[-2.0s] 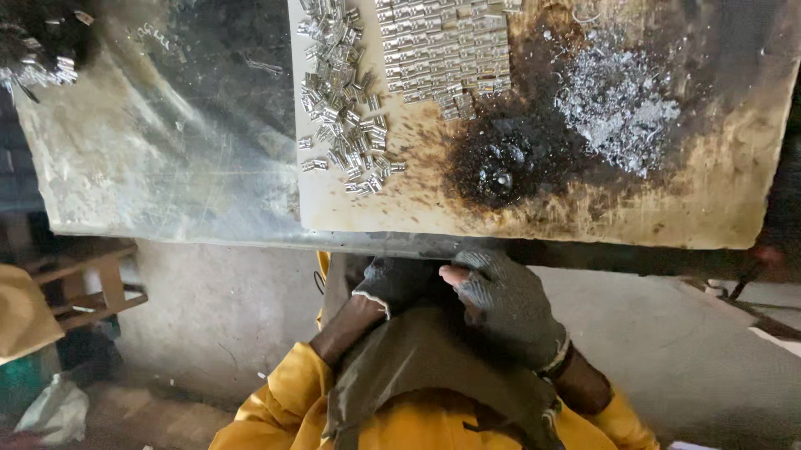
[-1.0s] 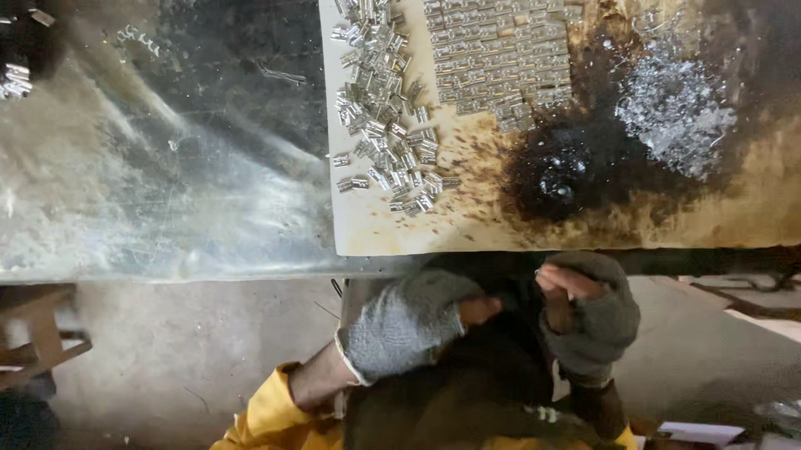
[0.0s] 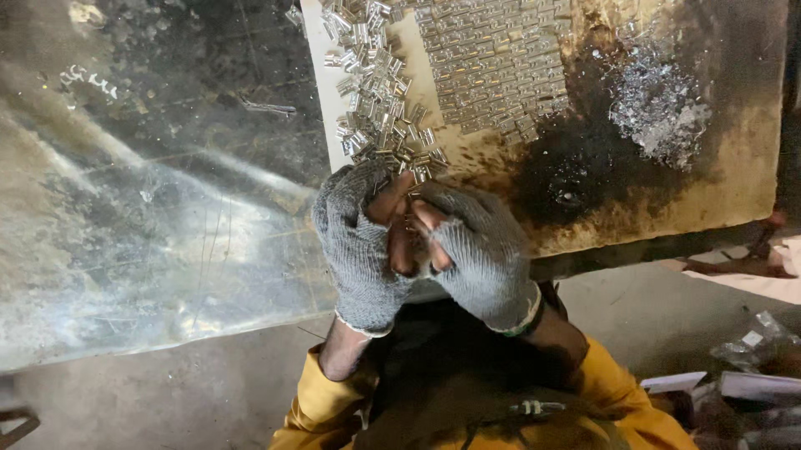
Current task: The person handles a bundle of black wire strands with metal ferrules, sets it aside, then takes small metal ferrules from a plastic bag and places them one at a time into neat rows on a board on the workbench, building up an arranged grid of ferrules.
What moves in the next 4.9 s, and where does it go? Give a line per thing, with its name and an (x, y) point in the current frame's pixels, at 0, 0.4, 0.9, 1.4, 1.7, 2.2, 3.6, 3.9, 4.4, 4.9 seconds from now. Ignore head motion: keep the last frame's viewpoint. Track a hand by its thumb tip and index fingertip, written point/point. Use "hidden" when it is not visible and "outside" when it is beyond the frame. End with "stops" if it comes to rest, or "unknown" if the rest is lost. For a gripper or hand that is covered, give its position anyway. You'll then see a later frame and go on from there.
left hand: (408, 215)/(400, 169) (393, 213)/(396, 171) (432, 208)/(423, 166) (485, 185)/(479, 152) (477, 185)/(473, 145) (500, 169)/(499, 143) (486, 186)/(484, 157) (489, 188)/(485, 157) (485, 186)/(474, 168) (479, 161)/(476, 125)
right hand: (424, 230)/(423, 201) (436, 265)/(470, 171) (489, 244)/(510, 186) (530, 142)/(534, 143) (548, 149)/(549, 139) (533, 150)/(544, 145) (525, 136)/(524, 129) (527, 135)/(518, 119) (525, 144)/(533, 146) (526, 152)/(531, 153)

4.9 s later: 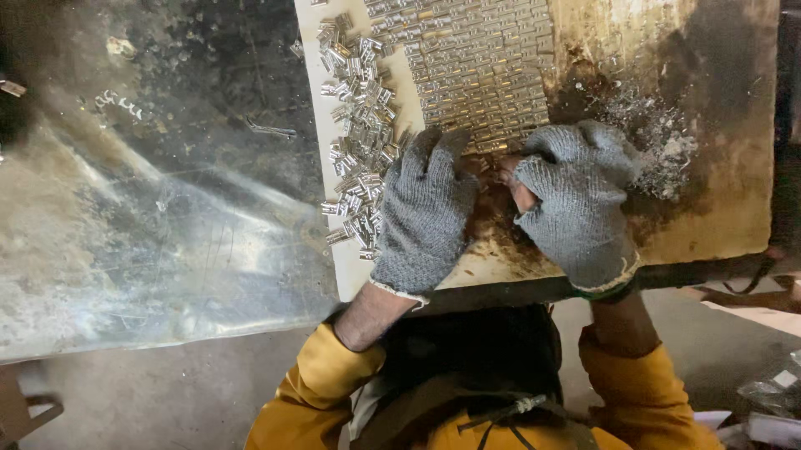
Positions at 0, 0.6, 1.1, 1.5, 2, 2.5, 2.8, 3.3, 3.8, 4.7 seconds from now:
small metal ferrule: hidden hidden hidden hidden hidden (505, 194) (511, 230) (503, 263) (500, 284) (501, 304)
left hand: (468, 184)/(464, 151) (476, 183)/(472, 169) (464, 169)/(461, 131) (466, 174)/(465, 135) (472, 192)/(455, 180) (485, 211)/(483, 189) (499, 242)/(500, 227) (486, 274)/(493, 251) (493, 295)/(491, 282) (500, 324)/(502, 307)
right hand: (514, 177)/(518, 178) (519, 177)/(521, 171) (528, 175)/(529, 176) (524, 186)/(532, 183) (508, 186)/(514, 173) (510, 204)/(517, 193) (519, 233)/(526, 216) (511, 263)/(519, 252) (537, 292)/(530, 270) (529, 322)/(521, 301)

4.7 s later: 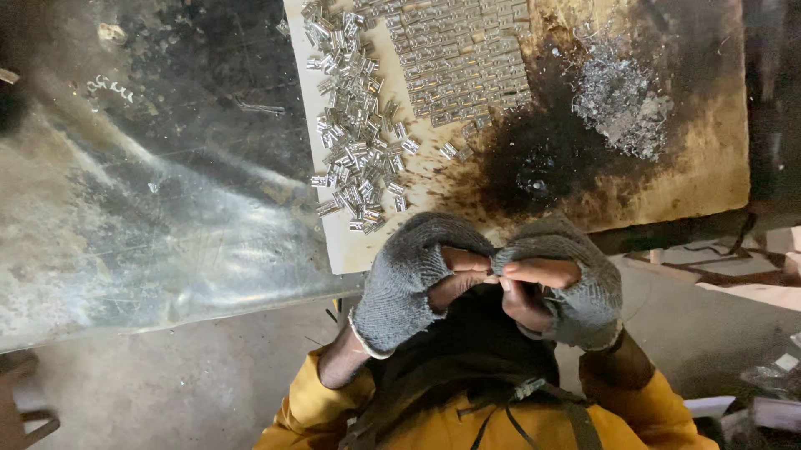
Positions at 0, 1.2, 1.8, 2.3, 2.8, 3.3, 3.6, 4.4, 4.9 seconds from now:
small metal ferrule: (493, 275) (493, 300) (489, 285) (495, 212) (500, 141) (488, 142) (482, 144) hidden hidden
left hand: (490, 284)/(491, 266) (489, 311)/(484, 298) (485, 300)/(480, 289) (482, 287)/(478, 274) (469, 186)/(454, 172) (460, 183)/(459, 172) (463, 178)/(462, 165) (433, 182)/(431, 170) (399, 190)/(391, 153)
right hand: (523, 298)/(514, 277) (508, 292)/(510, 287) (506, 291)/(494, 275) (498, 284)/(487, 259) (508, 150)/(515, 133) (499, 146)/(507, 133) (498, 151)/(503, 139) (531, 149)/(534, 145) (467, 182)/(470, 176)

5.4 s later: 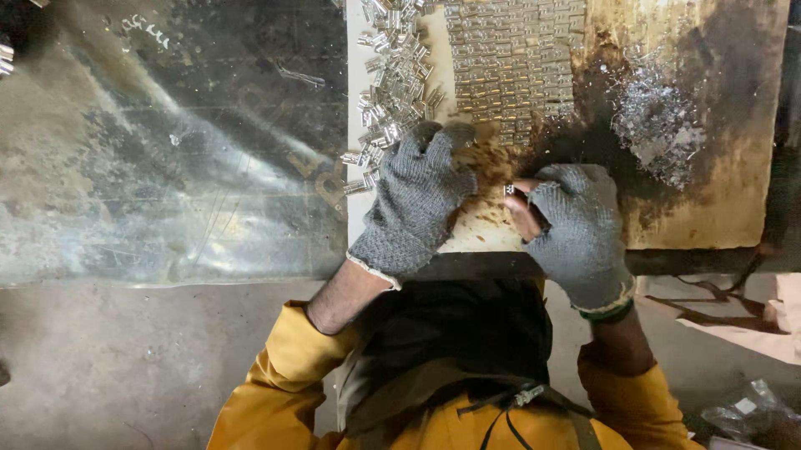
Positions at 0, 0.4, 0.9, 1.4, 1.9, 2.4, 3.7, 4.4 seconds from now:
small metal ferrule: (509, 190) (513, 183) (523, 168) (534, 152) (519, 157) (523, 151) stops
small metal ferrule: hidden hidden hidden (501, 171) (504, 159) hidden (508, 151) (508, 151)
left hand: (460, 188)/(461, 176) (470, 186)/(465, 158) (474, 176)/(475, 163) (493, 184)/(484, 168) (493, 179)/(487, 171) (494, 179)/(487, 169) (444, 225)/(447, 200) (485, 208)/(482, 185)
right hand: (514, 201)/(525, 187) (521, 197)/(521, 181) (530, 164)/(536, 174) (538, 159)/(542, 153) (530, 169)/(533, 160) (534, 168)/(535, 161) (521, 223)/(520, 213) (525, 201)/(523, 189)

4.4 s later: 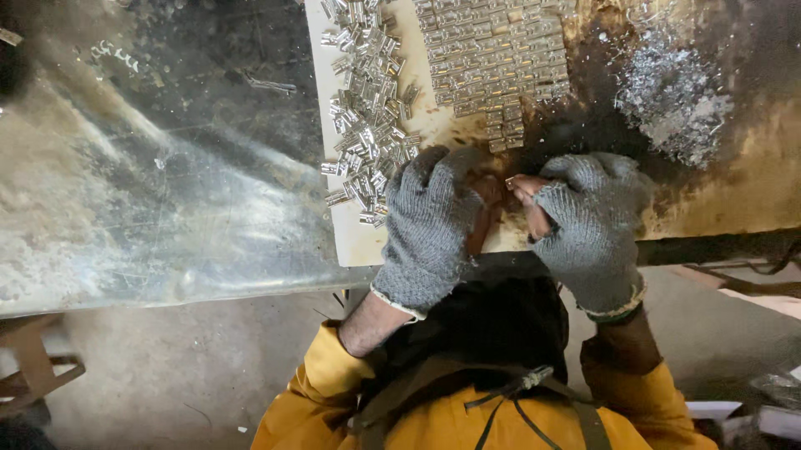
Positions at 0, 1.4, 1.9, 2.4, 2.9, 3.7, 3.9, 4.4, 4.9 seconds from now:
small metal ferrule: (511, 183) (514, 156) stops
small metal ferrule: hidden hidden hidden (498, 211) (487, 217) (506, 183) (512, 175) (516, 170) (516, 169)
small metal ferrule: hidden hidden hidden (436, 212) (458, 203) (492, 188) (497, 176) stops
left hand: (480, 204)/(474, 181) (422, 198)/(420, 161) (407, 193)/(385, 148) (427, 211)/(404, 180) (449, 217)/(421, 225) (476, 205)/(473, 173) (475, 189)/(472, 145) (496, 181)/(484, 160) (396, 229)/(359, 200)
right hand: (523, 193)/(520, 181) (520, 169)/(521, 162) (476, 222)/(471, 214) (519, 228)/(510, 223) (499, 224)/(500, 214) (521, 195)/(521, 183) (520, 185)/(529, 179) (529, 178)/(536, 178) (443, 220)/(444, 193)

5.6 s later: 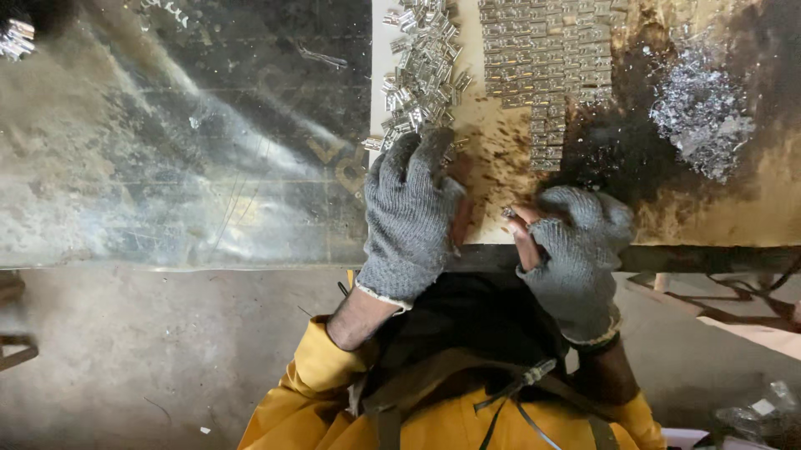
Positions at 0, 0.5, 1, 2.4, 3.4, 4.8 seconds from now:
small metal ferrule: (508, 212) (544, 197) (544, 184) hidden (548, 182) (548, 182)
small metal ferrule: hidden hidden hidden (512, 224) (546, 201) (544, 197)
small metal ferrule: hidden hidden hidden hidden (520, 212) (531, 196)
left hand: (450, 188)/(447, 140) (496, 212)/(498, 189) (514, 200)/(508, 187) (469, 228)/(460, 220) (506, 235)/(504, 218) (524, 210)/(515, 194)
right hand: (516, 219)/(522, 208) (551, 208)/(553, 190) (561, 203)/(554, 186) (514, 230)/(526, 217) (543, 218)/(558, 208) (560, 217)/(549, 194)

